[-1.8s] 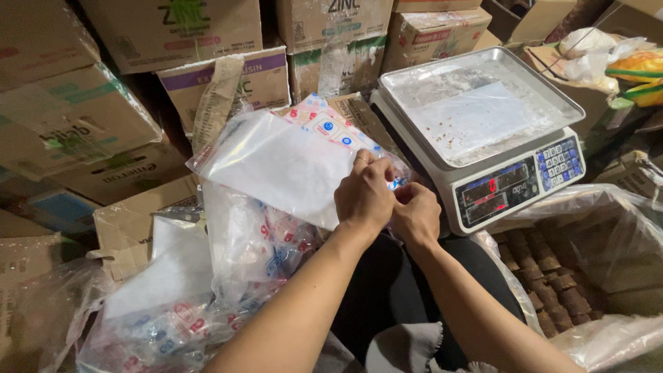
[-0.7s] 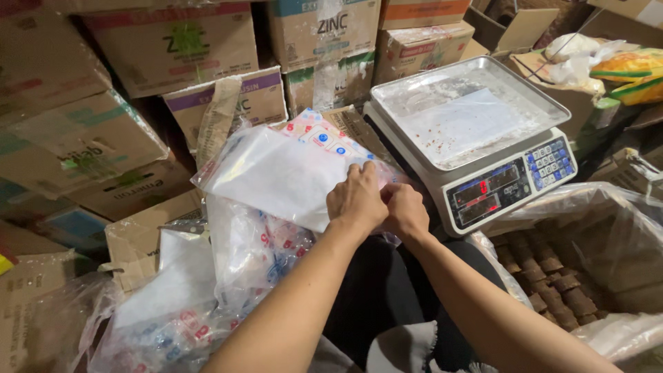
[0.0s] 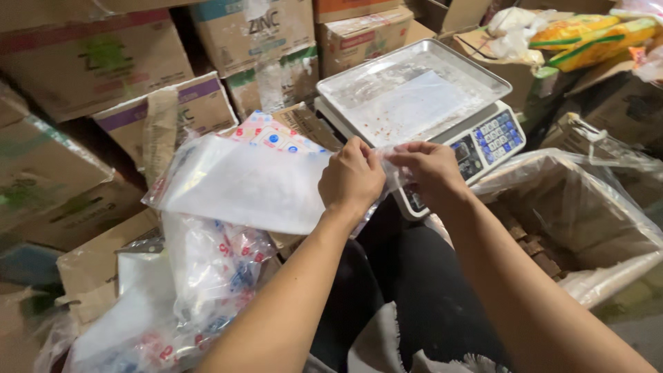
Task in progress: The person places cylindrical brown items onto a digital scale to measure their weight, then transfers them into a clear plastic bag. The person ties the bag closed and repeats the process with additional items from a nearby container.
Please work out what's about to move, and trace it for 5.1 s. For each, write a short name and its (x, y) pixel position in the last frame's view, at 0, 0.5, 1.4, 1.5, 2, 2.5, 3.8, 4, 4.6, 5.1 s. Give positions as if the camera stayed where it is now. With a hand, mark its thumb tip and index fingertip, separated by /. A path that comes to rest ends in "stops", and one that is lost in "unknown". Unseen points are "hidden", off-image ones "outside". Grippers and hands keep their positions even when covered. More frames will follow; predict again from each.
clear plastic bag: (387, 171) (445, 136) (489, 151) (488, 149) (505, 162) (501, 181) (484, 197) (474, 198) (483, 181) (482, 172)
left hand: (373, 154)/(366, 159) (472, 126)/(424, 119) (497, 169)/(473, 147) (489, 166)/(468, 141) (478, 150)/(488, 150) (475, 142)/(486, 149) (470, 185)/(481, 187) (450, 181)/(460, 175) (453, 166)/(467, 161) (451, 158)/(466, 155)
right hand: (390, 155)/(394, 152) (467, 128)/(455, 129) (508, 144)/(499, 141) (517, 143)/(496, 147) (544, 161)/(525, 152) (547, 166)/(534, 168) (473, 221)/(479, 182) (522, 218)/(517, 208) (492, 250)/(483, 232) (490, 269)/(477, 244)

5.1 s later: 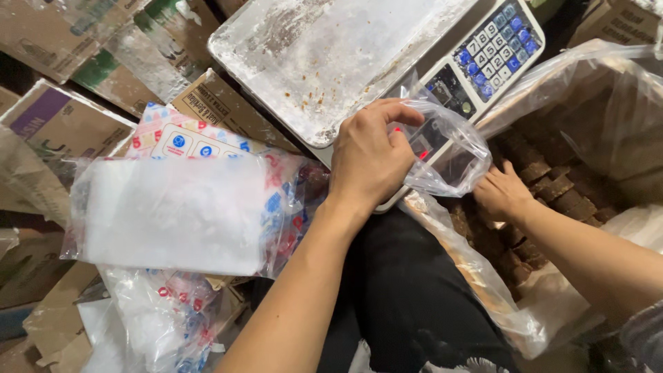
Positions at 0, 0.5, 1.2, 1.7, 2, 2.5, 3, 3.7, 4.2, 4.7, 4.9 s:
clear plastic bag: (443, 148) (435, 149) (440, 159) (424, 179) (388, 179) (349, 222) (363, 230) (369, 228) (407, 216) (413, 210) (417, 212)
stack of brown cylindrical blocks: hidden hidden hidden (494, 207) (499, 190) (389, 40) (325, 67) stops
left hand: (393, 136)/(417, 122) (381, 137)/(406, 120) (381, 145)/(406, 124) (358, 165)/(385, 148) (337, 183)/(352, 164) (310, 227)/(322, 206) (314, 231)/(330, 213) (322, 230)/(333, 211) (354, 213)/(370, 196) (361, 207)/(376, 190) (364, 207)/(380, 190)
right hand: (492, 217)/(475, 187) (489, 214)/(483, 186) (488, 208)/(471, 178) (494, 233)/(498, 189) (488, 223)/(501, 174) (380, 87)/(409, 15) (320, 111)/(307, 50) (504, 138)/(535, 121) (491, 210)/(501, 193) (447, 220)/(473, 188) (446, 217)/(472, 201)

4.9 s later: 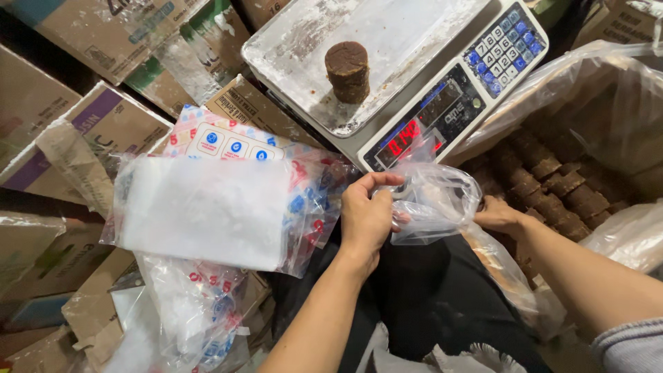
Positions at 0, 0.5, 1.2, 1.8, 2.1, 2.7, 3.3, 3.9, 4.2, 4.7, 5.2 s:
clear plastic bag: (435, 201) (443, 200) (442, 199) (432, 206) (414, 207) (418, 209) (418, 212) (422, 218) (424, 220) (426, 222) (421, 215)
uneven stack of brown cylindrical blocks: hidden hidden hidden (503, 115) (420, 33) (402, 45) (416, 41) (410, 38) stops
brown cylindrical block: hidden hidden hidden (527, 106) (425, 20) (402, 29) (407, 5) outside (401, 10) stops
left hand: (385, 197)/(400, 181) (392, 195)/(408, 181) (392, 196)/(408, 182) (376, 201)/(394, 183) (359, 198)/(376, 182) (362, 200)/(381, 189) (365, 202)/(384, 190) (369, 206)/(386, 194) (369, 208)/(387, 199) (373, 210)/(392, 198) (369, 210)/(386, 192)
right hand: (459, 219)/(484, 205) (462, 228)/(472, 187) (461, 226)/(460, 197) (490, 133)/(494, 101) (408, 51)/(423, 11) (393, 59)/(396, 31) (397, 45)/outside outside (387, 31)/outside (471, 58)/(498, 15) (515, 181)/(517, 172)

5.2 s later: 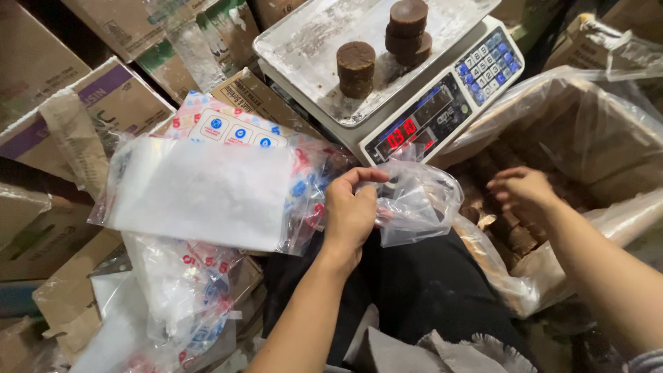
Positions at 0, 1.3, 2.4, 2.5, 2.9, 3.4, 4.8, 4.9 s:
clear plastic bag: (417, 200) (426, 197) (425, 176) (424, 176) (432, 187) (450, 197) (435, 199) (437, 198)
short stack of brown cylindrical blocks: hidden hidden (505, 27) (482, 2) (435, 8) (440, 22) stops
left hand: (369, 194)/(386, 179) (380, 185)/(396, 175) (373, 169)/(392, 153) (371, 168)/(390, 152) (383, 173)/(400, 166) (397, 182)/(415, 174) (388, 187)/(404, 177) (389, 185)/(406, 175)
right hand: (494, 183)/(495, 176) (463, 213)/(465, 197) (487, 48)/(535, 16) (472, 24)/outside (432, 27)/outside (462, 33)/outside (474, 228)/(509, 217) (477, 226)/(505, 217)

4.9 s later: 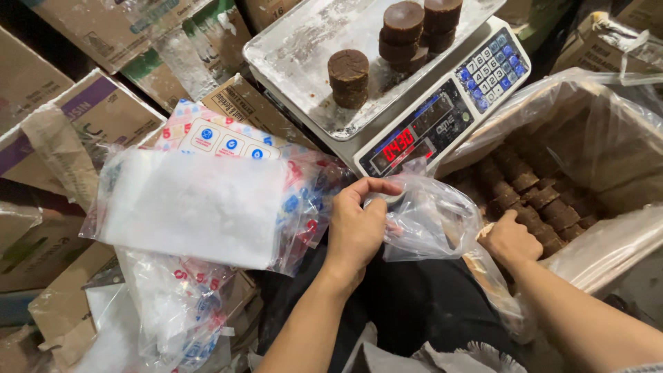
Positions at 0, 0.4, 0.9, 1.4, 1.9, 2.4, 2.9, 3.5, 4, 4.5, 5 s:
clear plastic bag: (431, 218) (433, 212) (428, 206) (423, 205) (418, 204) (417, 204) (417, 208) (419, 210) (413, 215) (443, 221) (416, 232)
brown cylindrical block: hidden hidden hidden hidden hidden hidden hidden hidden hidden (527, 175) (513, 107)
left hand: (379, 203)/(398, 192) (382, 199)/(401, 189) (379, 193)/(394, 185) (375, 193)/(391, 183) (370, 195)/(386, 186) (370, 196)/(387, 187) (369, 200)/(387, 191) (370, 203)/(387, 194) (363, 207)/(381, 198) (390, 205)/(409, 195) (358, 216)/(380, 204)
right hand: (480, 231)/(510, 221) (488, 211)/(521, 189) (481, 212)/(512, 188) (487, 207)/(521, 184) (491, 208)/(521, 191) (493, 210)/(524, 195) (492, 211)/(526, 195) (487, 209)/(520, 196) (493, 212)/(527, 197) (503, 182)/(539, 165) (479, 115)/(522, 84)

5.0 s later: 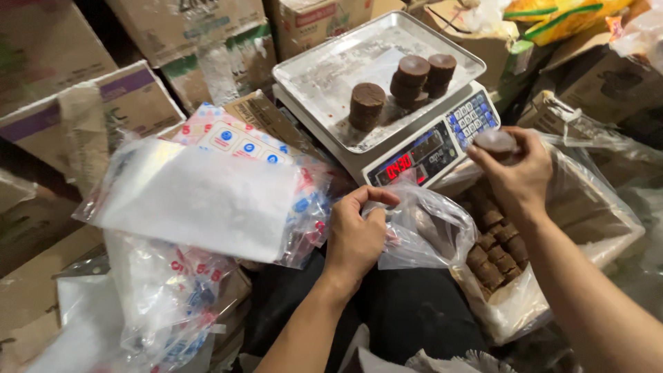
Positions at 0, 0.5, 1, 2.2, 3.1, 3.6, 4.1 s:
clear plastic bag: (425, 228) (395, 235) (396, 243) (428, 231) (442, 223) (436, 223) (435, 225)
brown cylindrical block: (496, 146) (373, 83) (377, 90) stops
left hand: (378, 212)/(396, 204) (345, 222)/(363, 212) (347, 230)/(367, 220) (389, 219)/(404, 213) (400, 213)/(415, 208) (394, 214)/(411, 207) (391, 214)/(407, 208)
right hand: (470, 151)/(501, 132) (358, 93)/(383, 68) (397, 114)/(425, 75) (505, 244)/(520, 230) (505, 226)/(522, 223) (521, 221)/(532, 229) (518, 221)/(528, 231)

